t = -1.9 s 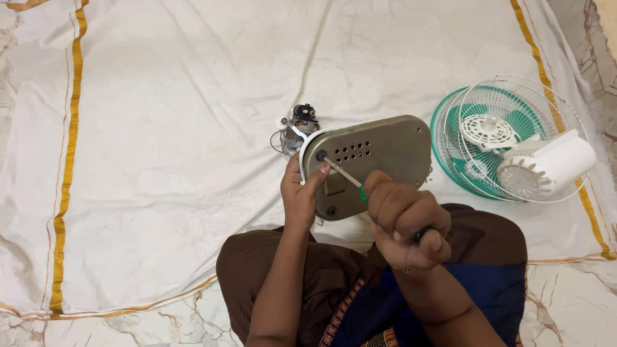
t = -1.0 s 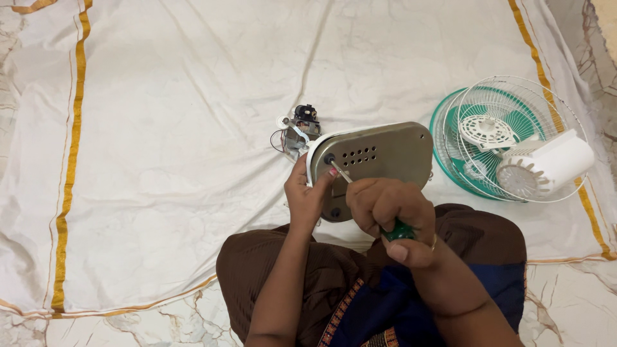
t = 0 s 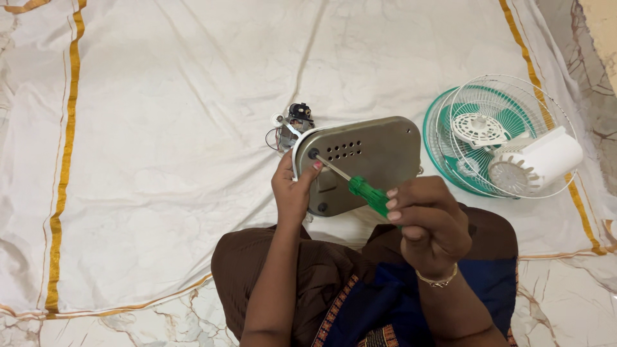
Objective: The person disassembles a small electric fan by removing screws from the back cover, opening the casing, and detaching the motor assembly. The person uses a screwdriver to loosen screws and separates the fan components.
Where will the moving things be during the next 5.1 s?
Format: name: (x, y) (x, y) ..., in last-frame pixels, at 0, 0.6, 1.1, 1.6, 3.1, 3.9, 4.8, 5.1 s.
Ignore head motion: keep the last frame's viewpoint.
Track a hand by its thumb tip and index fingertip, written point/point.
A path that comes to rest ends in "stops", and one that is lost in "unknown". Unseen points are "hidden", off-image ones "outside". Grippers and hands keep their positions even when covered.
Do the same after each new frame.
green-handled screwdriver: (362, 188) (361, 184) (351, 179) (355, 180) (359, 176) (367, 203) (376, 196) (378, 192)
black rubber foot with screw: (313, 153) (309, 156) (310, 158) (313, 158) (308, 156) (335, 165) (326, 162) (326, 161)
black rubber foot with screw: (323, 206) (319, 209) (322, 211) (323, 211) (320, 207) (335, 212) stops
left hand: (317, 164)/(308, 146) (315, 165)/(307, 148) (319, 168)/(311, 151) (319, 168)/(310, 151) (312, 165)/(306, 150) (330, 172)/(320, 153) stops
right hand: (406, 233)/(396, 214) (402, 217)/(419, 199) (413, 201)/(401, 186) (407, 207)/(417, 178) (395, 197)/(403, 196) (394, 237)/(373, 226) (392, 216)/(399, 192) (403, 219)/(396, 196)

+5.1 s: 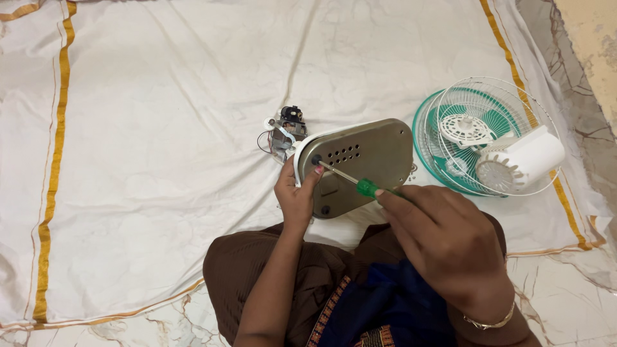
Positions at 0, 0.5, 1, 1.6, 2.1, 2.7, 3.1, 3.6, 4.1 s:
green-handled screwdriver: (367, 188) (364, 191) (361, 197) (364, 194) (361, 197) (362, 200) (368, 193) (351, 203) (370, 201)
right hand: (393, 214)/(385, 191) (371, 225)/(384, 206) (379, 233)/(383, 228) (376, 231)/(400, 192) (376, 218)/(396, 203) (367, 221)/(397, 204) (388, 218)/(405, 208) (364, 258)/(384, 254) (397, 237)/(414, 227)

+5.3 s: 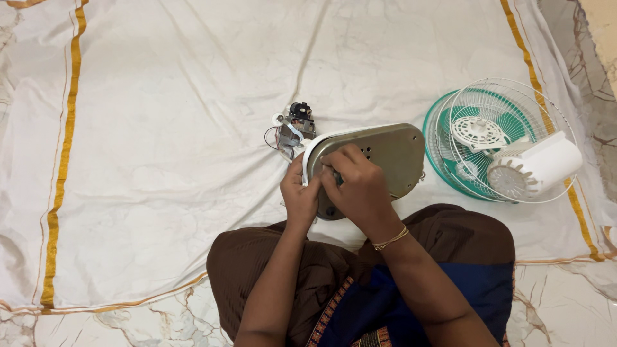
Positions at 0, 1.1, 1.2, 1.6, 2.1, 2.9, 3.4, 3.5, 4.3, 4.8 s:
right hand: (325, 168)/(325, 162) (329, 171)/(335, 156) (324, 169)/(337, 157) (327, 170)/(335, 159) (324, 168)/(337, 160) (328, 171)/(326, 161) (324, 170)/(331, 159) (325, 172)/(331, 158) (328, 171)/(335, 159) (329, 172)/(329, 157)

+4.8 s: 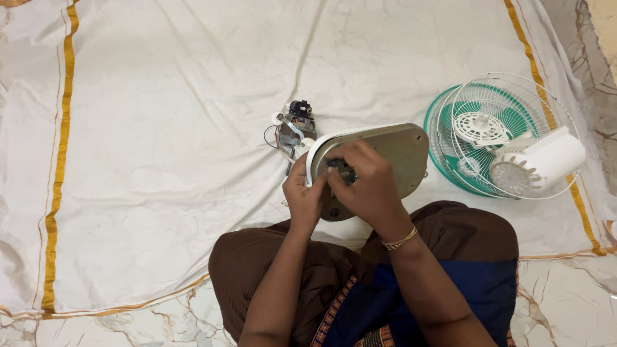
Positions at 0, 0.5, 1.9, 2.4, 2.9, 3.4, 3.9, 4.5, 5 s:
green-handled screwdriver: (352, 175) (351, 176) hidden hidden (423, 173) (363, 263) (333, 240) (333, 238) (325, 240)
fan base with metal bottom plate: (370, 167) (370, 167) (340, 155) (341, 158) (339, 150) stops
black rubber foot with screw: (333, 163) (333, 162) (411, 160) (409, 149) hidden hidden hidden hidden hidden
black rubber foot with screw: (335, 212) (334, 211) (311, 201) (314, 203) (306, 199) (301, 195) (302, 196) (294, 194) (294, 194)
left hand: (327, 172)/(317, 151) (326, 171)/(317, 151) (292, 157)/(290, 146) (293, 160)/(290, 148) (289, 157)/(282, 142) (284, 150)/(278, 136) (284, 150)/(277, 133) (287, 152)/(279, 135) (287, 153)/(281, 137)
right hand: (331, 170)/(331, 155) (327, 167)/(334, 156) (405, 161)/(412, 153) (403, 152)/(413, 144) (410, 172)/(418, 159) (368, 305)/(387, 308) (335, 273)/(353, 288) (331, 273)/(349, 289) (321, 291)/(344, 297)

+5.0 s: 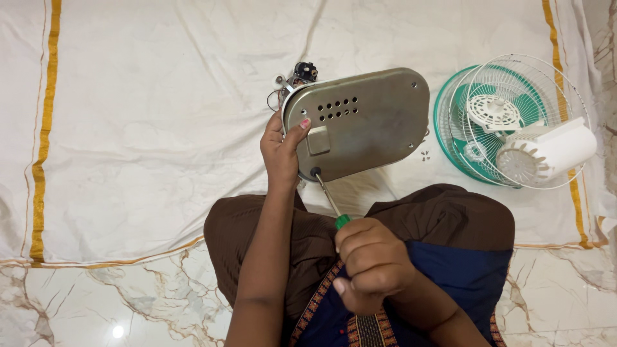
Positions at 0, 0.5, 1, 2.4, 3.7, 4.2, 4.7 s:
green-handled screwdriver: (343, 223) (346, 225) (342, 224) (357, 221) (371, 208) (370, 210) (369, 204)
right hand: (334, 273)/(359, 283) (352, 266)/(379, 260) (344, 270)/(370, 271) (358, 242)/(380, 241) (376, 231)/(383, 215) (388, 249)/(385, 243) (365, 224)/(399, 209)

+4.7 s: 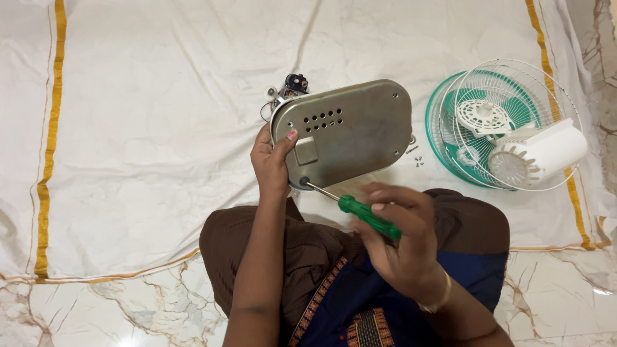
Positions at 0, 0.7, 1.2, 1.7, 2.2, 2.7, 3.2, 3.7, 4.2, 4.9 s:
green-handled screwdriver: (352, 206) (328, 215) (333, 223) (341, 222) (344, 218) (348, 214) (351, 225) (350, 221) (349, 217) (344, 222)
right hand: (350, 226)/(378, 209) (343, 263)/(339, 261) (337, 269)/(364, 259) (347, 266)/(365, 247) (375, 274)/(379, 264) (375, 280)/(393, 239) (363, 282)/(367, 247) (366, 249)/(382, 236) (376, 259)/(376, 253) (348, 273)/(381, 255)

